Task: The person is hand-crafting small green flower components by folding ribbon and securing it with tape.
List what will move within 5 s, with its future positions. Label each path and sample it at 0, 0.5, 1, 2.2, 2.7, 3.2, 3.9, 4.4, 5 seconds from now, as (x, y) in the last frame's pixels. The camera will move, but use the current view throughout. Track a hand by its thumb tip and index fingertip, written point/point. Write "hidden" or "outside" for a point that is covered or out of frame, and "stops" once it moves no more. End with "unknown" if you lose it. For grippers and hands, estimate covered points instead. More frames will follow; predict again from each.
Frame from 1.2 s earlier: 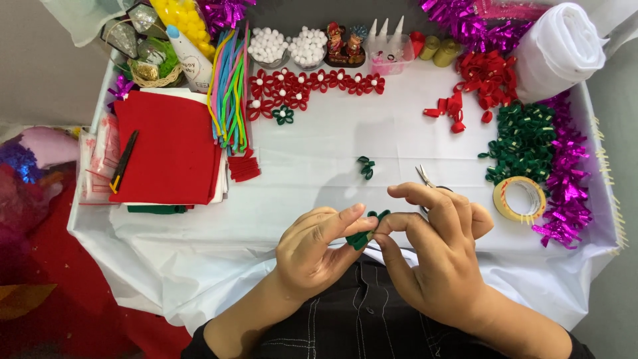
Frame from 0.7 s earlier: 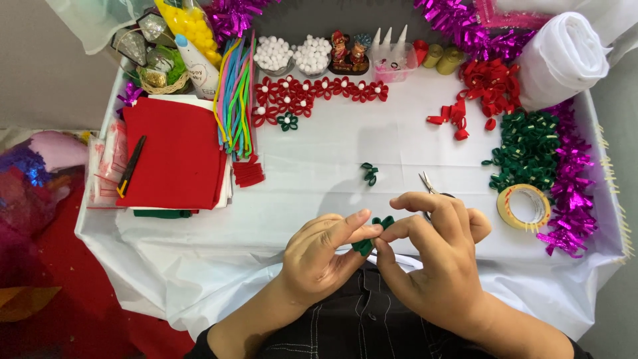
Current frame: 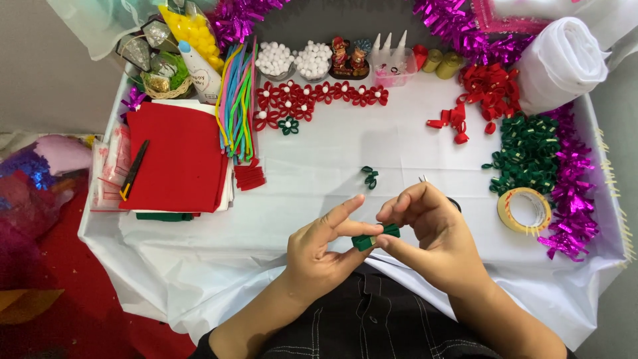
green ribbon loop cluster: (373, 238) (375, 238) (374, 200) (365, 207) stops
left hand: (381, 243)/(360, 198) (375, 241)/(362, 208) (340, 221)/(335, 184) (362, 220)/(346, 191) (377, 258)/(349, 193) (332, 243)/(380, 201) (347, 265)/(393, 221) (353, 282)/(393, 224) (358, 289)/(394, 227)
right hand: (378, 239)/(398, 216) (393, 242)/(412, 213) (378, 211)/(392, 201) (374, 212)/(378, 209) (390, 246)/(391, 232) (404, 218)/(410, 206) (401, 222)/(413, 220) (399, 231)/(411, 234) (398, 229)/(412, 230)

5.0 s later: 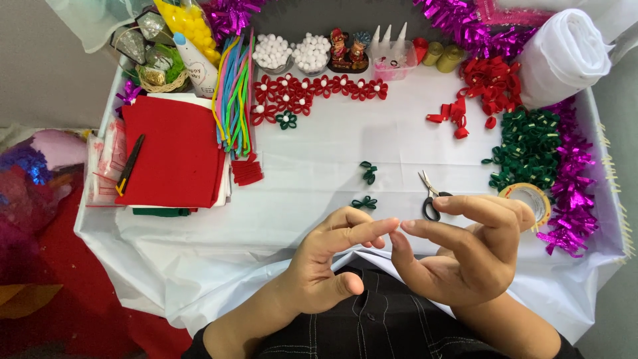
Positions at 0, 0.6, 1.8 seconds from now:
left hand: (354, 286)/(392, 223) (365, 291)/(394, 223) (368, 243)/(366, 224)
right hand: (396, 225)/(410, 226) (400, 220)/(410, 229) (386, 243)/(391, 239)

